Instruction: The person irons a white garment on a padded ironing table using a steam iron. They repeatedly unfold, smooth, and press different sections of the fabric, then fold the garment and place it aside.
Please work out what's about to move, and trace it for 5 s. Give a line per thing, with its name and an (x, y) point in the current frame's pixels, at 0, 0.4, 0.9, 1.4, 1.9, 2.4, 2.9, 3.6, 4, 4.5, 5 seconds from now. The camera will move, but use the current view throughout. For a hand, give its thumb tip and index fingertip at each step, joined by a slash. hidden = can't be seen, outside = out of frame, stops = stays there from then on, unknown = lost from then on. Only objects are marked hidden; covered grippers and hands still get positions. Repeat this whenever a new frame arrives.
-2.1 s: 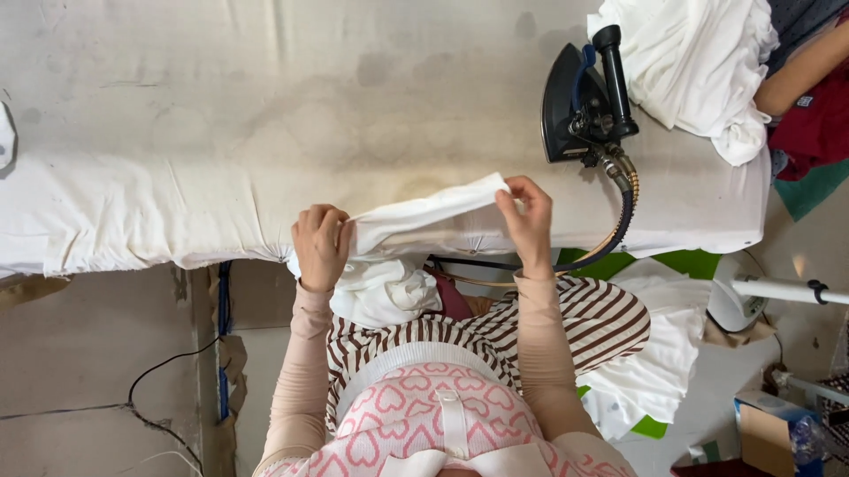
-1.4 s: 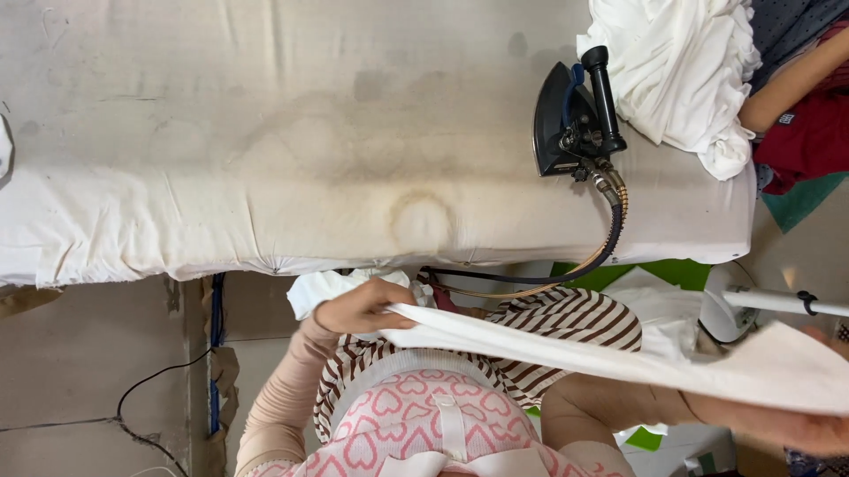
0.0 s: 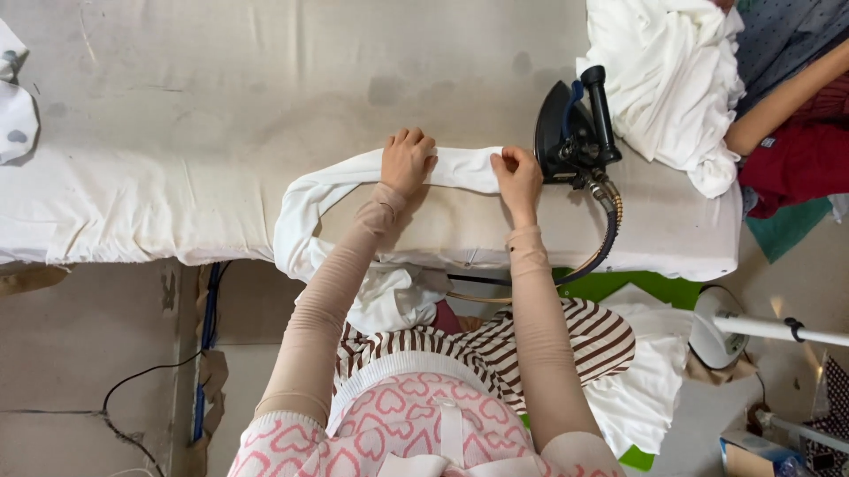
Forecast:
white long-sleeved garment: (325, 199) (327, 196) (329, 211) (339, 199) (324, 201) (315, 212) (384, 170) (384, 170) (384, 170) (384, 170) (305, 231)
black steam iron: (573, 130) (573, 130) (573, 130) (573, 130) (573, 130) (571, 129) (549, 157) (516, 158) (548, 151) (584, 144) (594, 147)
left hand: (433, 158)/(430, 148) (433, 147)/(430, 148) (422, 143)/(424, 146) (460, 168)/(459, 162) (472, 186)/(471, 154) (471, 185)/(473, 156) (367, 171)/(352, 140) (274, 161)/(276, 154) (266, 169)/(271, 162) (242, 285)/(237, 278) (281, 267)/(283, 258)
right hand: (491, 156)/(500, 155) (500, 148)/(500, 148) (507, 134)/(507, 136) (492, 144)/(500, 122) (471, 162)/(487, 136) (598, 84)/(596, 101) (566, 137)/(579, 153) (510, 132)/(533, 128) unknown

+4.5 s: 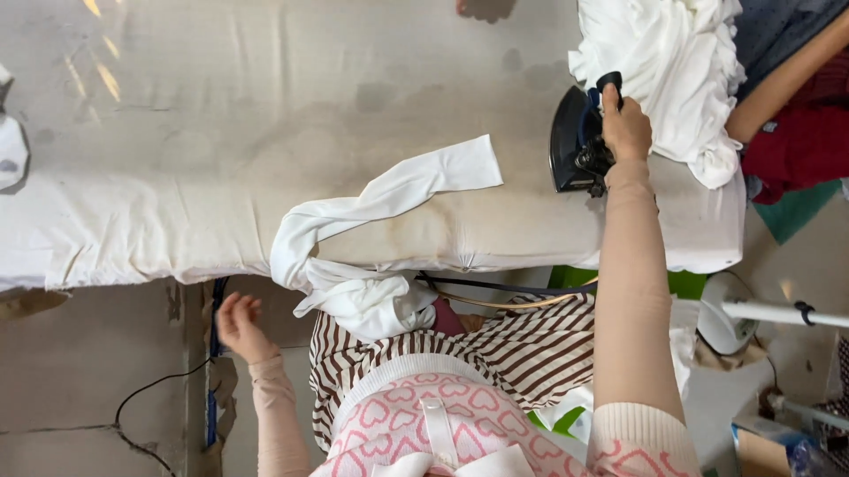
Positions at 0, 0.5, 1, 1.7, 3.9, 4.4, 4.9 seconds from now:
white long-sleeved garment: (312, 232) (302, 240) (305, 236) (306, 239) (476, 321) (422, 127) (377, 166)
left hand: (242, 299)/(237, 292) (282, 277)/(284, 267) (307, 282)/(300, 272) (310, 281)/(308, 276) (190, 354)/(186, 356) (222, 97)/(219, 121) (207, 158)/(210, 141)
right hand: (613, 85)/(610, 111) (444, 166)/(460, 125) (418, 175)/(426, 149) (416, 185)/(421, 159) (712, 311)/(717, 296) outside (592, 100)/(599, 100)

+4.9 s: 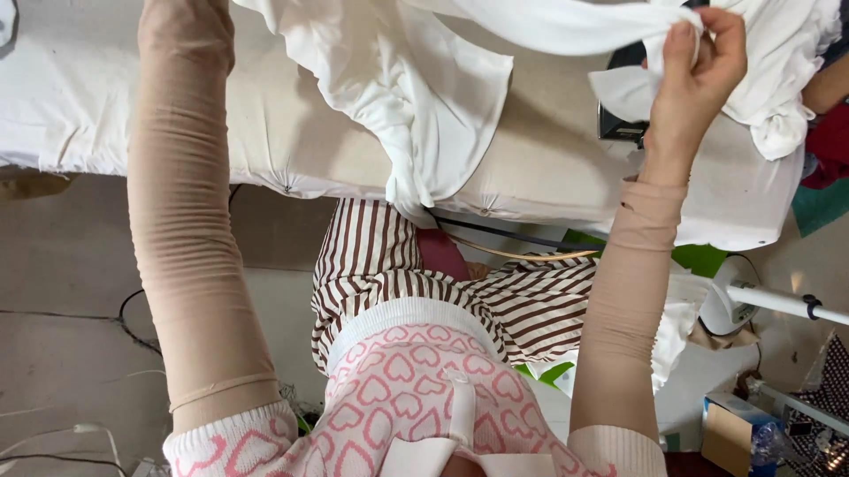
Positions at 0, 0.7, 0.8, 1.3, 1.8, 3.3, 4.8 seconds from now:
white long-sleeved garment: (411, 80) (396, 104) (392, 103) (423, 112) (439, 118) (366, 106) (444, 165)
left hand: (218, 46)/(222, 26) (418, 200)/(419, 158) (416, 199)/(416, 164) (327, 137)/(324, 120) (356, 99)/(353, 100) (475, 85)/(464, 75) (360, 132)/(344, 129)
right hand: (688, 23)/(695, 24) (493, 92)/(488, 83) (445, 97)/(449, 83) (488, 107)/(493, 105) (505, 126)/(511, 126) (525, 174)/(524, 166) (563, 181)/(570, 175)

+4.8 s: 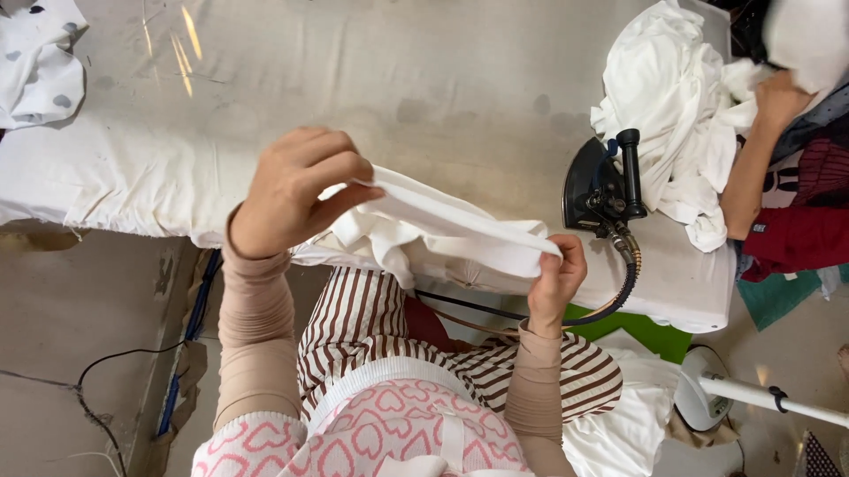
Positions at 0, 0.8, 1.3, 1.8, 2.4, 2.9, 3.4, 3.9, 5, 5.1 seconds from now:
white long-sleeved garment: (438, 225) (353, 219) (346, 208) (390, 227) (400, 221) (392, 217) (395, 217) (370, 217) (431, 370) (422, 379)
left hand: (381, 187)/(369, 185) (300, 190)/(289, 195) (325, 256)/(314, 238) (306, 206)/(295, 207) (317, 177)/(317, 177) (278, 186)/(287, 186) (269, 181)/(281, 183) (247, 229)/(264, 228) (219, 363)/(230, 353) (187, 375)/(190, 357)
right hand: (535, 249)/(540, 245) (428, 287)/(429, 283) (376, 279)/(392, 241) (547, 272)/(555, 249) (514, 239)/(524, 224) (501, 253)/(514, 236) (518, 253)/(530, 252) (470, 211)/(470, 207) (680, 434)/(738, 423) (704, 471)/(732, 453)

